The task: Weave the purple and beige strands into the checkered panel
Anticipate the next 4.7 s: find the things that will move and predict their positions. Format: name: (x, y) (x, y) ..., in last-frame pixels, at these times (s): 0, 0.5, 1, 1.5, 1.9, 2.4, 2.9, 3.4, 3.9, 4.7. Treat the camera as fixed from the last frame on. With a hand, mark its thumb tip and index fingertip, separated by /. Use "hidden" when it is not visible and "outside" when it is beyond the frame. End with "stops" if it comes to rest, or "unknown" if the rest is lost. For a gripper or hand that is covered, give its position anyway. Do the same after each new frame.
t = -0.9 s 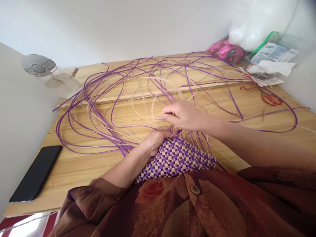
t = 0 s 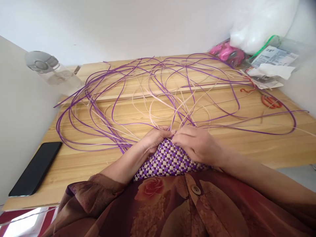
purple and beige checkered woven panel: (172, 159) (173, 159) (173, 160) (174, 157) (175, 157) (173, 155) (167, 158) (168, 157) (168, 151) (170, 140)
right hand: (182, 143)/(174, 145) (180, 146)/(178, 144) (179, 153)/(178, 154) (185, 139)/(183, 144) (183, 121)/(185, 122) (198, 115)/(195, 112) (175, 158)/(170, 146) (168, 159)/(163, 148) (169, 153)/(163, 143) (174, 173)/(174, 145)

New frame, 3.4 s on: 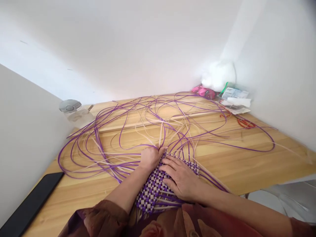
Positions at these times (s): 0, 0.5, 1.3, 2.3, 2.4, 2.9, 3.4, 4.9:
purple and beige checkered woven panel: (165, 181) (166, 175) (167, 163) (169, 146) (169, 146) (167, 146) (169, 148) (171, 154)
left hand: (166, 147)/(159, 151) (164, 144)/(159, 147) (165, 136)/(159, 140) (165, 125)/(160, 129) (165, 124)/(160, 128) (156, 132)/(150, 135) (181, 187)/(169, 158) (166, 188)/(167, 166)
right hand: (165, 181)/(160, 170) (166, 175)/(160, 166) (173, 199)/(169, 167) (202, 161)/(199, 146) (201, 159)/(197, 146) (201, 157)/(196, 146) (201, 158)/(196, 147) (215, 166)/(208, 153)

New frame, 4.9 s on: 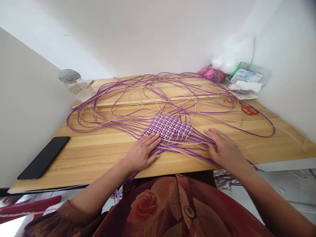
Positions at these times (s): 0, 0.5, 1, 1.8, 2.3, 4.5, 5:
left hand: (159, 156)/(162, 139) (156, 158)/(160, 139) (187, 160)/(176, 130) (178, 161)/(174, 134) (171, 151)/(174, 135) (174, 148)/(175, 133) (174, 148)/(175, 133)
right hand: (207, 143)/(202, 132) (165, 151)/(167, 130) (170, 148)/(168, 132) (170, 152)/(168, 131) (171, 153)/(168, 134) unknown

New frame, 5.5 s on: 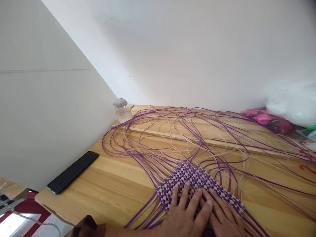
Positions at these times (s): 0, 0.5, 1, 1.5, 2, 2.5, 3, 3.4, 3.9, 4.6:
left hand: (205, 231)/(211, 202) (206, 235)/(211, 204) (208, 234)/(210, 203) (204, 226)/(210, 203) (202, 224)/(209, 204) (202, 225)/(208, 205) (202, 236)/(209, 205) outside/(210, 205) outside/(208, 205) (197, 236)/(206, 204)
right hand: (206, 225)/(198, 201) (205, 227)/(198, 197) (202, 228)/(198, 197) (200, 234)/(198, 196) outside/(198, 196) outside/(199, 196) outside/(197, 196) unknown

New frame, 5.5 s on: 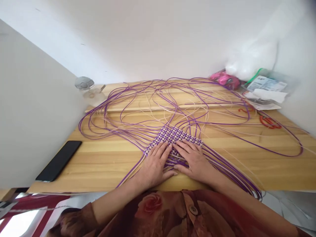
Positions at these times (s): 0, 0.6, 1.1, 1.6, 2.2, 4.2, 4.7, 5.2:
purple and beige checkered woven panel: (172, 142) (173, 159) (171, 160) (168, 157) (165, 160) (170, 156) stops
left hand: (177, 172)/(173, 146) (163, 192)/(168, 168) (160, 167)/(163, 160) (166, 137)/(164, 140) (171, 143)/(173, 141) (172, 140)/(171, 141) stops
right hand: (176, 166)/(174, 145) (185, 188)/(175, 167) (168, 158)/(163, 154) (170, 156)/(165, 153) (171, 139)/(171, 130) unknown

